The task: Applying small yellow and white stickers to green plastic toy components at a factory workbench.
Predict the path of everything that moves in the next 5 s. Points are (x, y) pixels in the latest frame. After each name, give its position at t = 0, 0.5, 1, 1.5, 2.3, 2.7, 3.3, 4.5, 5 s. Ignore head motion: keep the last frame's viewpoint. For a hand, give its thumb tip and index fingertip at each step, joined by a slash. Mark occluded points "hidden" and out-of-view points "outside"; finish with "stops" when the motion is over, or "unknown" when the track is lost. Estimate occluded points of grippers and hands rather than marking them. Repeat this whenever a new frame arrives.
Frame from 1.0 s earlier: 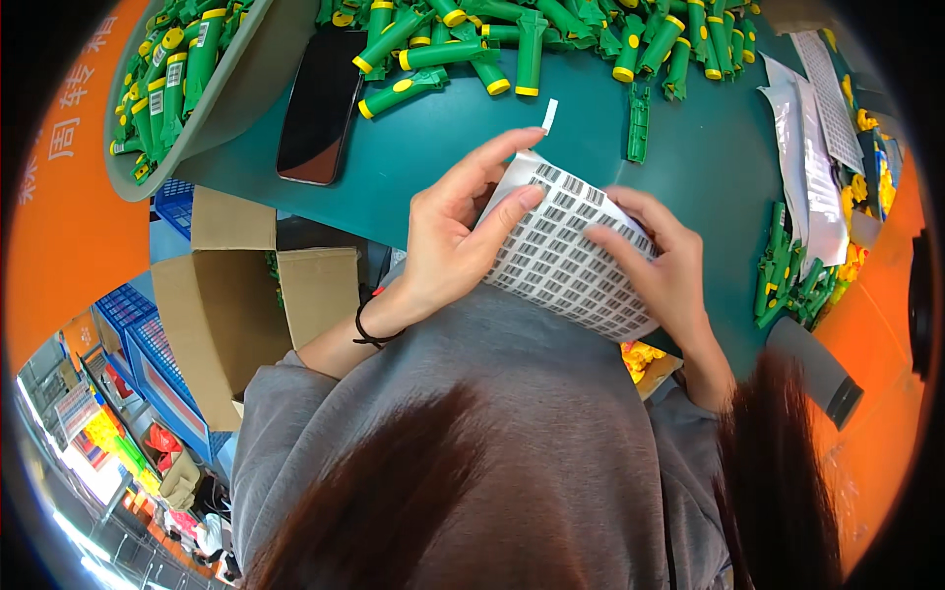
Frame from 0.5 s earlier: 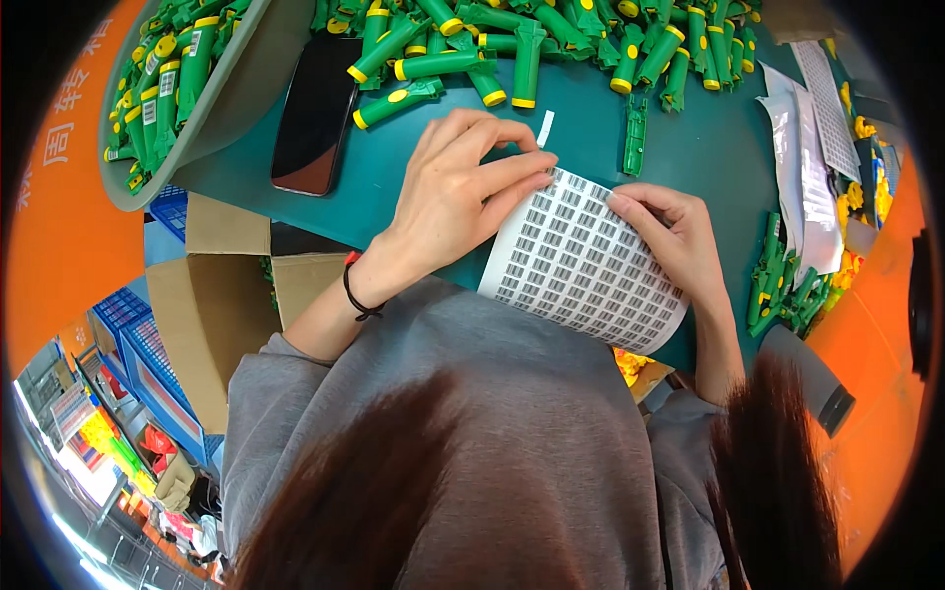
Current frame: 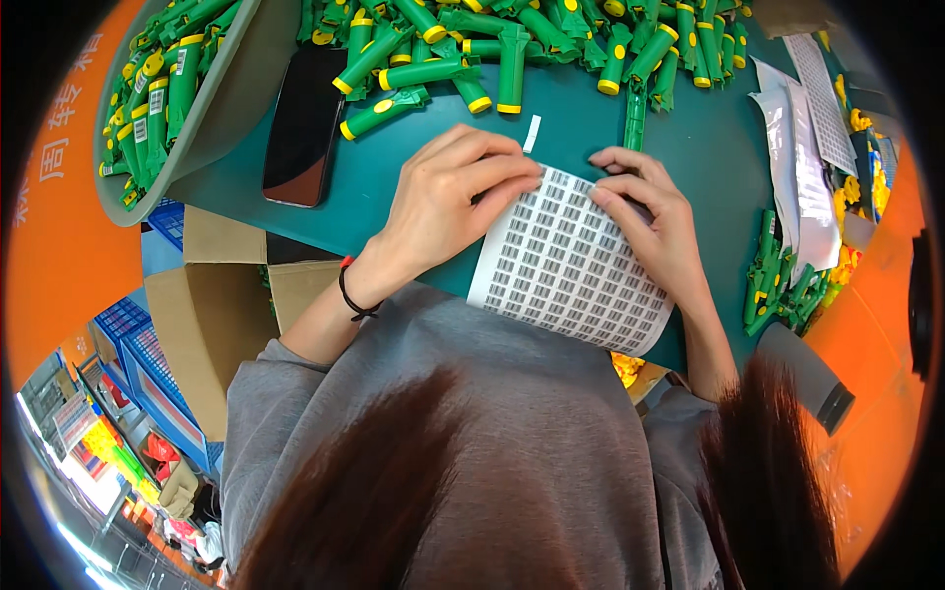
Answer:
white barcode sticker sheet: (573, 263) (577, 258) (595, 280) (595, 280) (595, 280) (595, 280) (595, 280) (576, 255) (591, 250)
green toy tube with yellow cap: (650, 53) (650, 53) (673, 49) (640, 162) (681, 215) (681, 221) (619, 198) hidden hidden
small barcode sticker: (540, 174) (553, 161) (548, 175) (642, 177) (655, 204) (651, 204) hidden hidden hidden
small barcode sticker: hidden hidden hidden hidden hidden hidden hidden (555, 183) (576, 146)
left hand: (526, 185)/(533, 168) (536, 172)/(543, 153) (540, 182)/(537, 169) (611, 175)/(608, 157) (634, 195)/(629, 178) (630, 193)/(623, 179) (630, 191)/(614, 198) (540, 182)/(537, 168) (556, 151)/(551, 139)
right hand: (604, 198)/(600, 189) (616, 192)/(613, 181) (691, 64)/(681, 31) (640, 200)/(648, 157) (637, 222)/(656, 176) unknown

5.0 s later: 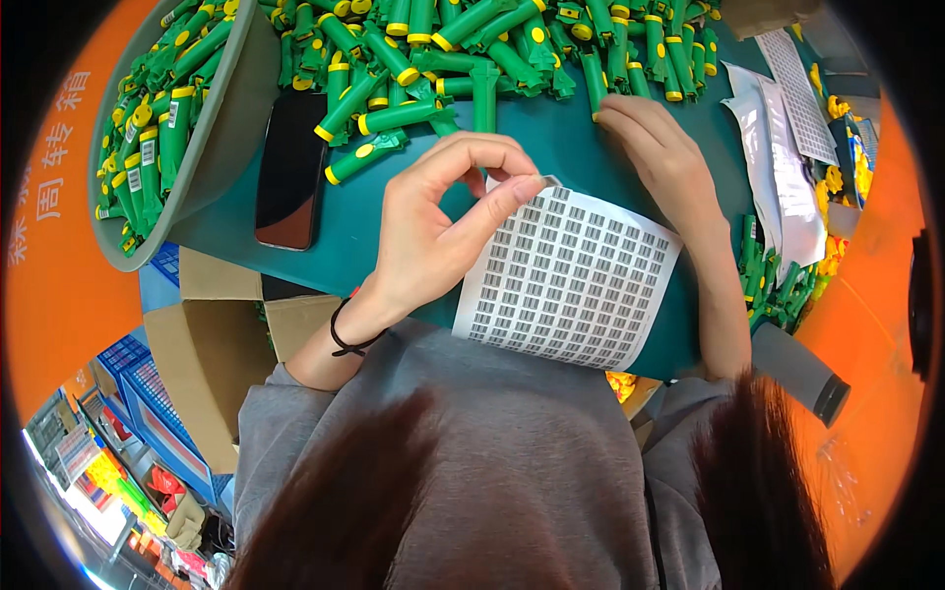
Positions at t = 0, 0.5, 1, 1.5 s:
green toy tube with yellow cap: (595, 83) (629, 114) (607, 215) (609, 219)
small barcode sticker: (549, 181) (574, 181) (641, 224) (638, 224)
left hand: (531, 189)/(526, 176) (554, 189)/(551, 174) (614, 219)/(615, 204) (610, 221)/(608, 206)
right hand: (626, 140)/(599, 111) (634, 145)/(625, 114) (626, 241)/(649, 194) (621, 245)/(643, 198)

